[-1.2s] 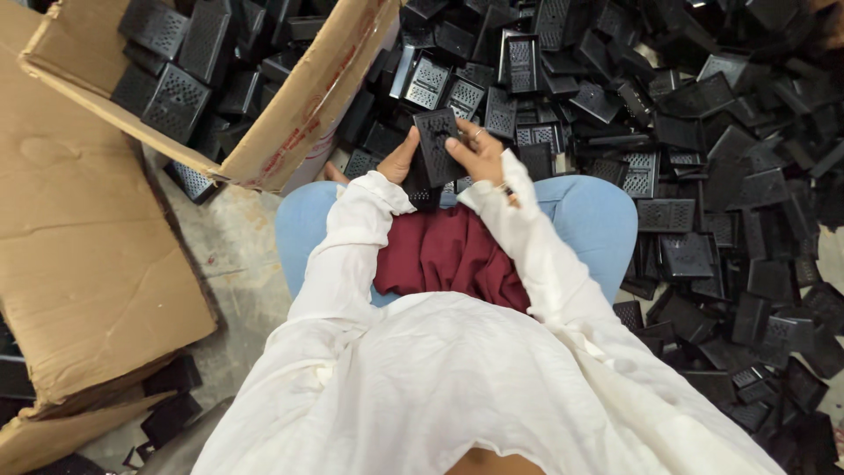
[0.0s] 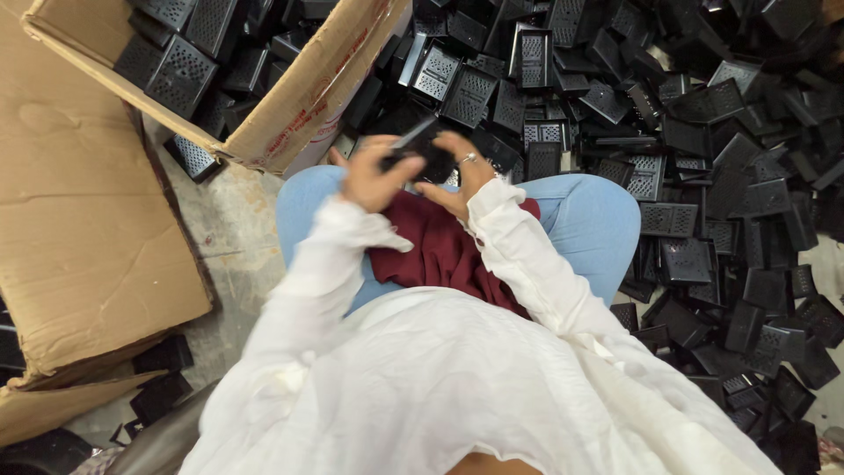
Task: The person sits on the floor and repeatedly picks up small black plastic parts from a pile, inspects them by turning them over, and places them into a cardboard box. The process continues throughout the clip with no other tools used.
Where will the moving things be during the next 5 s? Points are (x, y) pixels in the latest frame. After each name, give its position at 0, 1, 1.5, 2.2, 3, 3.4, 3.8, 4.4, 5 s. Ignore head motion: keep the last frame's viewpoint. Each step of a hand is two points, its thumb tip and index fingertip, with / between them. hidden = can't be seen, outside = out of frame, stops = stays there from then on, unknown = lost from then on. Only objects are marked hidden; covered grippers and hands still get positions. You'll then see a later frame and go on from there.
black plastic grater box: (425, 158) (398, 152) (411, 157) (421, 164) (431, 145) (431, 144) (421, 145) hidden hidden
black perforated plastic lid: hidden hidden hidden (484, 90) (467, 102) stops
left hand: (406, 166)/(400, 152) (365, 113)/(378, 116) (395, 109)/(397, 115) (424, 116)/(428, 115) (370, 109)/(421, 101) (392, 111)/(427, 103) (414, 119)/(420, 99) unknown
right hand: (428, 184)/(445, 140) (472, 183)/(474, 173) (575, 140)/(609, 101) (492, 119)/(495, 107) (424, 169)/(437, 137) (417, 170)/(432, 137) (448, 156)/(448, 142) (419, 147)/(415, 127) (433, 151)/(432, 145)

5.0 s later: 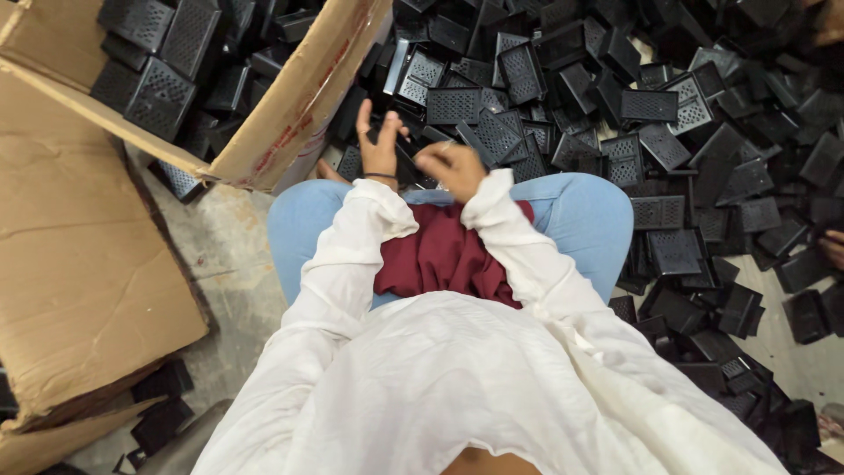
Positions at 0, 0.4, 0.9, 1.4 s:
black plastic grater box: (404, 161) (404, 159) (418, 145) (411, 145)
left hand: (391, 114)/(366, 99) (391, 115)/(395, 117) (393, 113)/(418, 119) (353, 115)/(401, 103)
right hand: (421, 157)/(420, 150) (457, 106)/(477, 98) (415, 172)/(427, 144) (408, 172)/(420, 146)

